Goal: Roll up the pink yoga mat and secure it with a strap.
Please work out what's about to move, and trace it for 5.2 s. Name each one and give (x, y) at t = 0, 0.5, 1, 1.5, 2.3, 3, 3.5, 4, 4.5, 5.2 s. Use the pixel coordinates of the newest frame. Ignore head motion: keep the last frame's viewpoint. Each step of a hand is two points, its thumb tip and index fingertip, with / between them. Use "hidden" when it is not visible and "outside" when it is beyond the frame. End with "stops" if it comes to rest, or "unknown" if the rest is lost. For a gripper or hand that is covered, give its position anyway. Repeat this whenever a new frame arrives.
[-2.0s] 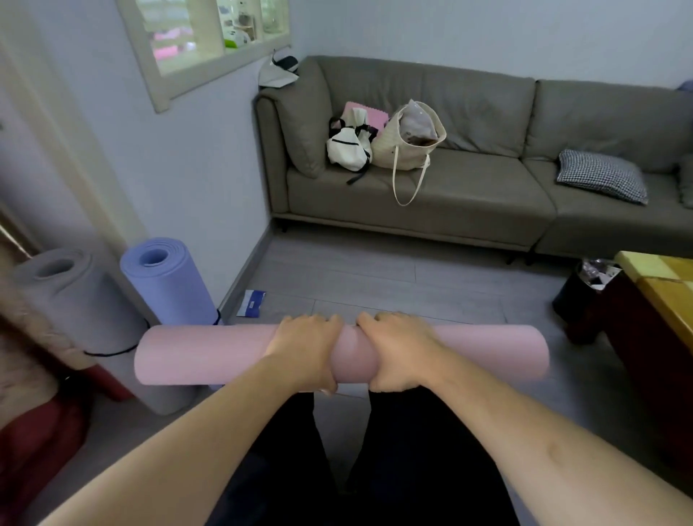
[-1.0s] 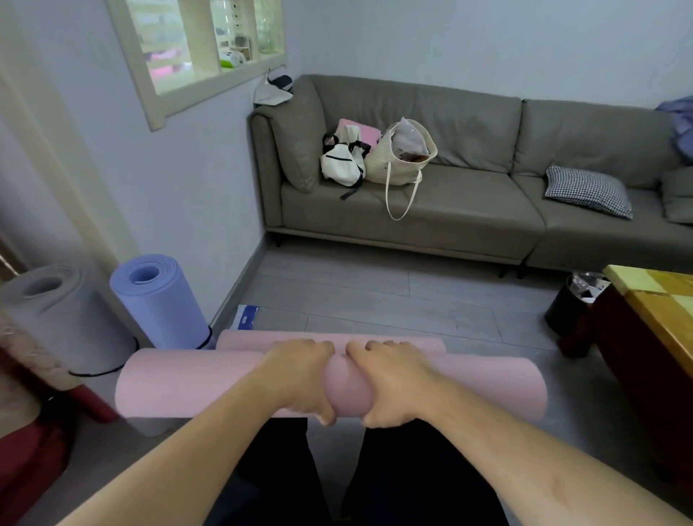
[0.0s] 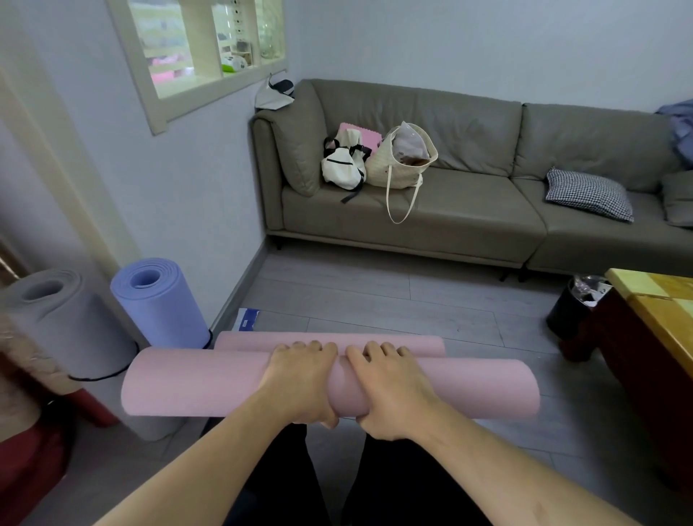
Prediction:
left hand: (334, 418)/(329, 363) (320, 404)/(331, 354) (330, 429)/(331, 374) (333, 424)/(332, 365) (331, 411)/(333, 356) (322, 424)/(326, 366) (323, 428)/(326, 369) (324, 419)/(332, 359) (333, 427)/(333, 361) (327, 409)/(331, 341)
right hand: (365, 418)/(354, 364) (363, 413)/(354, 360) (370, 427)/(353, 368) (361, 426)/(352, 363) (365, 417)/(352, 353) (363, 422)/(351, 365) (353, 431)/(349, 364) (354, 425)/(347, 363) (356, 432)/(352, 369) (364, 412)/(348, 352)

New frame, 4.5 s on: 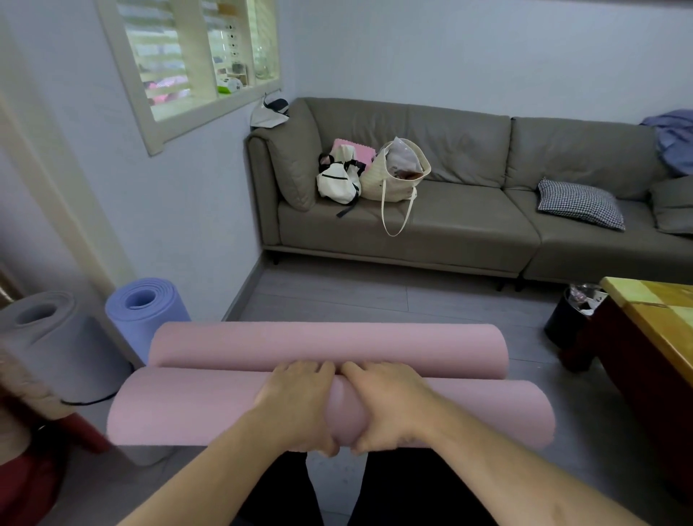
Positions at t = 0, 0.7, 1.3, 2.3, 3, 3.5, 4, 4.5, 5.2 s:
left hand: (332, 448)/(331, 380) (325, 429)/(329, 359) (319, 435)/(328, 376) (328, 438)/(327, 364) (334, 443)/(330, 373) (332, 447)/(323, 383) (335, 442)/(335, 368) (322, 457)/(324, 390) (332, 446)/(333, 361)
right hand: (355, 453)/(350, 387) (363, 432)/(346, 370) (355, 449)/(348, 381) (344, 411)/(351, 356) (360, 447)/(353, 380) (344, 370)/(350, 328) (372, 440)/(354, 374) (345, 419)/(347, 341) (361, 451)/(348, 381)

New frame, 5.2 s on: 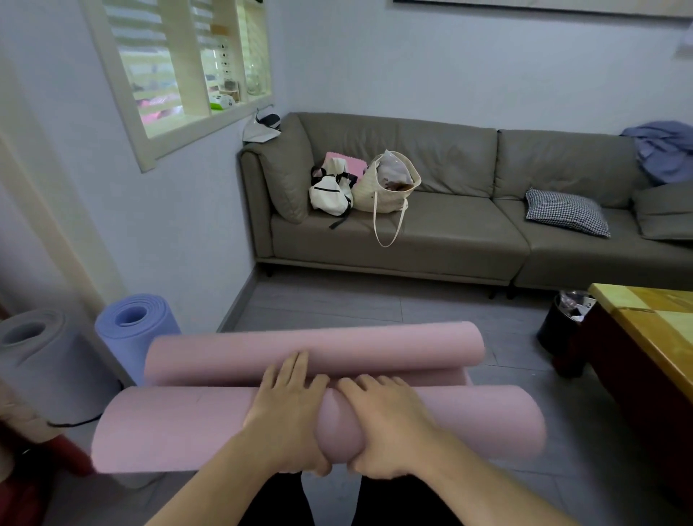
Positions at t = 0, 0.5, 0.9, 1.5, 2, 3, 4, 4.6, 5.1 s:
left hand: (326, 462)/(326, 375) (325, 451)/(323, 381) (307, 449)/(315, 381) (309, 461)/(318, 391) (308, 462)/(313, 392) (318, 451)/(325, 372) (345, 459)/(324, 359) (322, 454)/(321, 380) (324, 463)/(320, 393)
right hand: (356, 466)/(341, 394) (352, 469)/(345, 379) (362, 449)/(347, 389) (344, 372)/(337, 342) (353, 369)/(353, 314) (361, 446)/(341, 382) (346, 442)/(342, 376) (370, 437)/(340, 384) (341, 379)/(350, 324)

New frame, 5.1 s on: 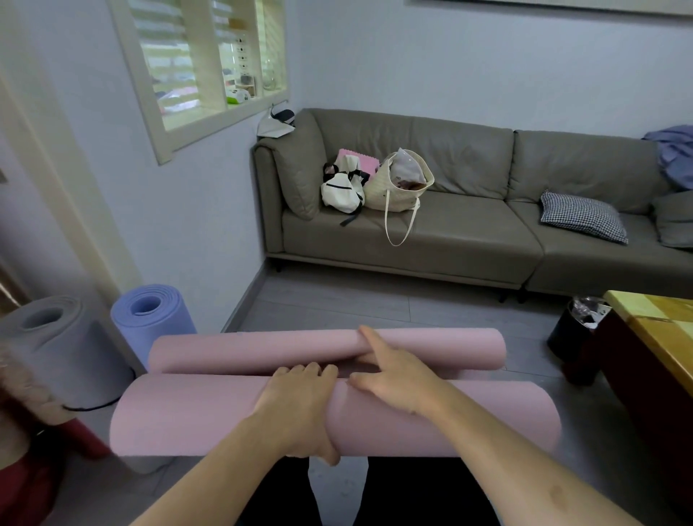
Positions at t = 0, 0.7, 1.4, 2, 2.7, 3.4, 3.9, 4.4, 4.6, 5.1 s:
pink yoga mat: (341, 406) (341, 400) (342, 394) (340, 394) (343, 391) (342, 389) (340, 390) (344, 389) (346, 388) (327, 382)
left hand: (333, 459)/(330, 390) (340, 439)/(329, 332) (332, 432)/(329, 336) (325, 433)/(332, 337) (325, 444)/(330, 355) (330, 345)/(334, 345) (305, 366)/(318, 356) (338, 418)/(336, 368) (341, 416)/(340, 367) (380, 406)/(374, 332)
right hand: (352, 376)/(361, 322) (364, 455)/(354, 379) (372, 443)/(362, 368) (384, 438)/(363, 365) (387, 430)/(367, 359) (386, 428)/(371, 358) (378, 427)/(364, 352) (374, 410)/(372, 368) (376, 382)/(379, 336) (393, 405)/(383, 343)

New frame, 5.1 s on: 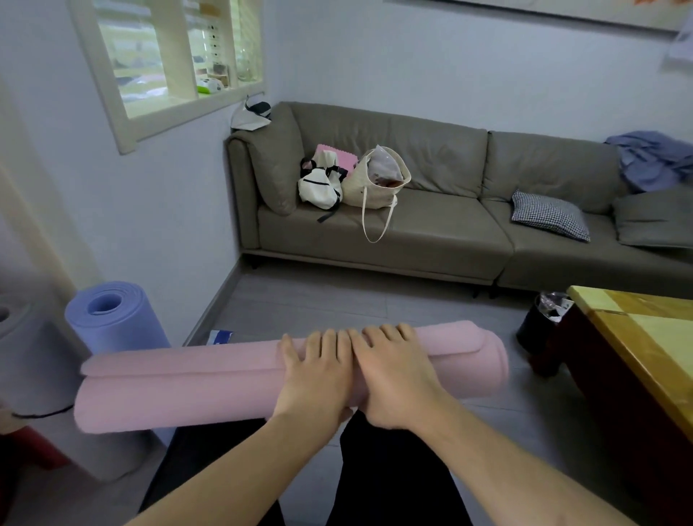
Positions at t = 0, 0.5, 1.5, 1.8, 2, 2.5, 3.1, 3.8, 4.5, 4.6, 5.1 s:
pink yoga mat: (298, 380) (370, 316) (312, 355) (303, 360) (300, 360) (309, 358) (300, 358) (306, 367) (300, 363) (304, 360) (308, 329)
left hand: (351, 402)/(345, 328) (361, 360)/(343, 290) (318, 315)/(333, 319) (316, 344)/(316, 307) (305, 343)/(307, 305) (299, 307)/(310, 309) (284, 310)/(292, 315) (299, 304)/(290, 315) (287, 316)/(286, 321) (302, 316)/(296, 320) (303, 316)/(294, 321)
right hand: (364, 401)/(354, 340) (463, 272)/(450, 218) (301, 317)/(317, 298) (289, 312)/(309, 299) (280, 310)/(301, 300) (330, 313)/(323, 300) (316, 320)/(307, 308) (323, 314)/(323, 324) (308, 333)/(309, 327) (318, 330)/(317, 324) (313, 310)/(310, 296)

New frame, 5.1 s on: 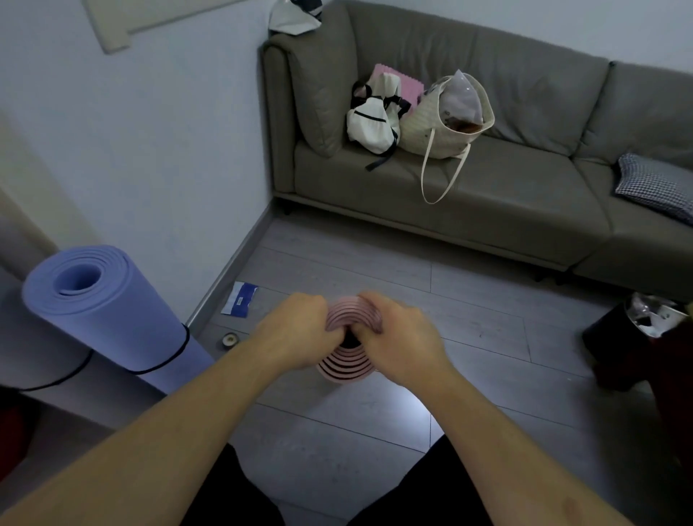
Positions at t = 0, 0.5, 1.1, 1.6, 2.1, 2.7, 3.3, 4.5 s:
pink yoga mat: (349, 347) (313, 333) (295, 361) (338, 391) (339, 386) (322, 345) (354, 352) (370, 343)
black elastic loop strap: hidden (204, 445) (204, 445) (204, 445) (201, 434) (265, 307) (337, 268) (346, 285)
left hand: (344, 326)/(330, 332) (304, 316)/(302, 323) (260, 344)/(264, 336) (219, 401)/(220, 409) (234, 432)/(233, 439) (278, 327)/(280, 316) (315, 289)/(333, 276) (325, 300)/(333, 281)
right hand: (359, 322)/(357, 297) (294, 371)/(299, 312) (257, 335)/(268, 326) (251, 388)/(260, 381) (254, 394)/(262, 386) (302, 316)/(305, 309) (384, 321)/(398, 323) (358, 316)/(340, 305)

